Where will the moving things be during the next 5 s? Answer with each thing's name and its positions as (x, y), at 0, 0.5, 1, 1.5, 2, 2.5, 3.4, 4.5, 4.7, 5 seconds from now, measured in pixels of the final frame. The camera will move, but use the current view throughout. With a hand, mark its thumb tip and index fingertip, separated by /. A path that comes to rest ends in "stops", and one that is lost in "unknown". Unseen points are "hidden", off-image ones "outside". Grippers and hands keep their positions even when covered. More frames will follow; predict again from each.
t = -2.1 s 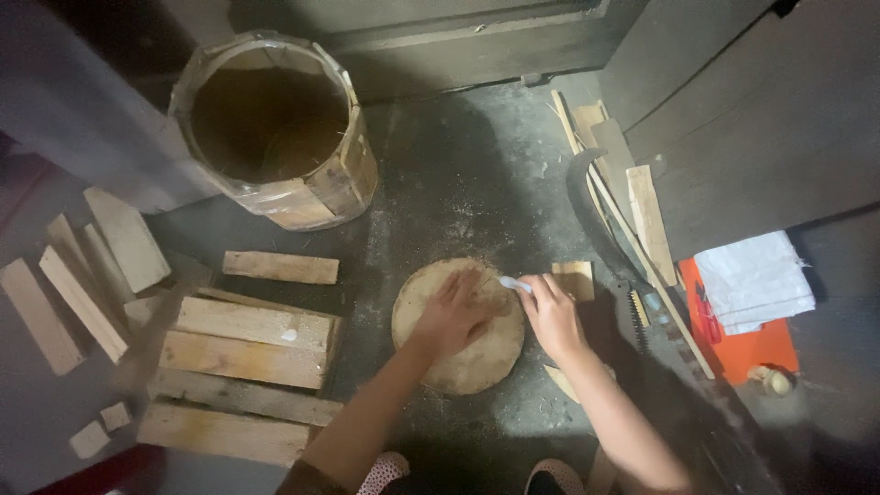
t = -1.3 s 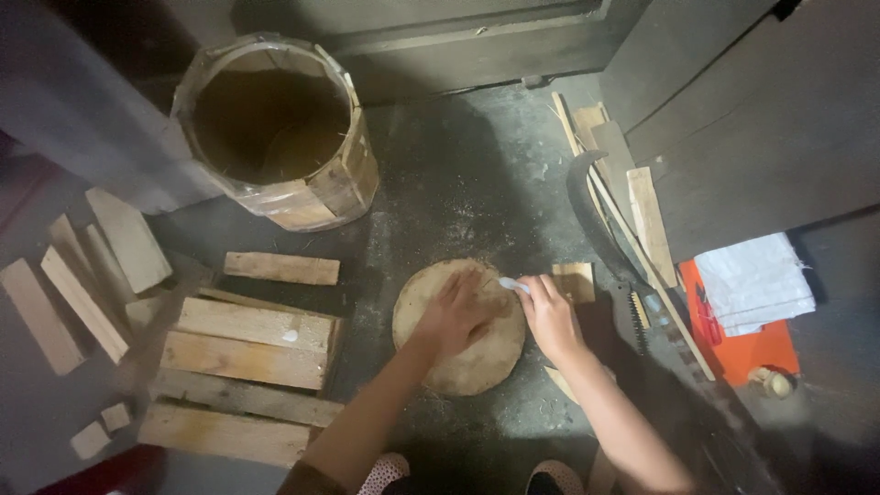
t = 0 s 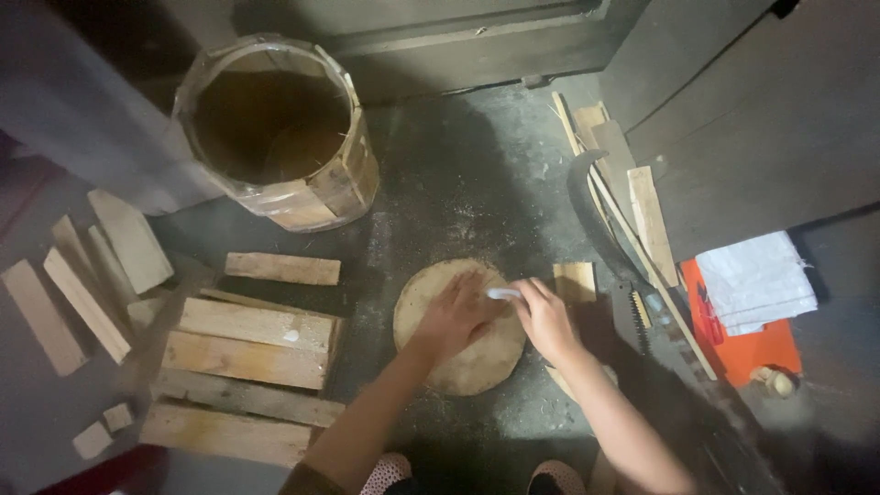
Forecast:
small white glue bottle: (505, 293) (500, 297) (532, 280) (520, 284) (504, 299) (494, 308) stops
left hand: (492, 326)/(498, 302) (487, 328)/(490, 306) (490, 327)/(496, 307) (481, 341)/(491, 314) (478, 350)/(486, 316) stops
right hand: (509, 299)/(508, 290) (506, 302)/(507, 294) (537, 288)/(537, 279) (523, 286)/(523, 283) (508, 304)/(513, 297) (496, 314)/(500, 308) (500, 309)/(503, 303) (495, 309)/(503, 311) stops

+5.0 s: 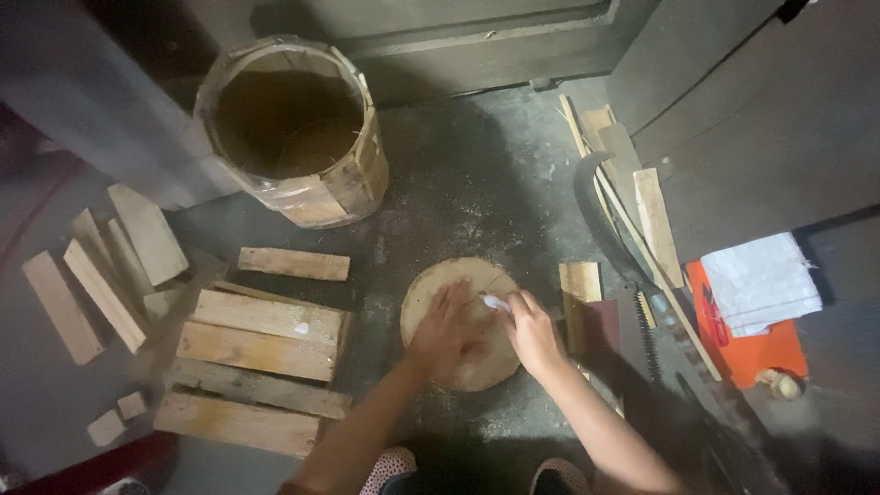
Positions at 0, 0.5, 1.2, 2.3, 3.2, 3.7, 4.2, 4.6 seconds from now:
small white glue bottle: (496, 302) (491, 307) (499, 301) (607, 250) stops
small pointed wood scrap: (569, 380) (569, 380) (569, 380) (569, 380) (485, 289) stops
right hand: (500, 310)/(505, 309) (495, 309)/(499, 308) (508, 308)/(509, 302) (579, 367)/(587, 355) (479, 295)/(491, 294) (494, 283)/(499, 287) (475, 294)/(493, 299) (488, 293)/(494, 293)

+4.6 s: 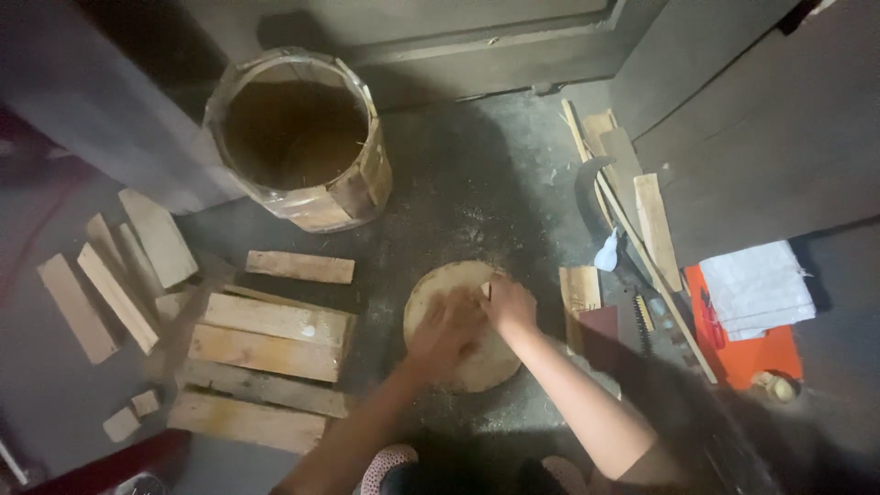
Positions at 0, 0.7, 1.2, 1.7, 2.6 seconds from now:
left hand: (476, 345)/(483, 315) (462, 340)/(456, 323) (471, 340)/(473, 306) (465, 339)/(466, 314) (472, 348)/(468, 322)
right hand: (488, 297)/(494, 298) (482, 294)/(492, 294) (477, 297)/(493, 295) (489, 291)/(486, 301) (508, 314)/(516, 318)

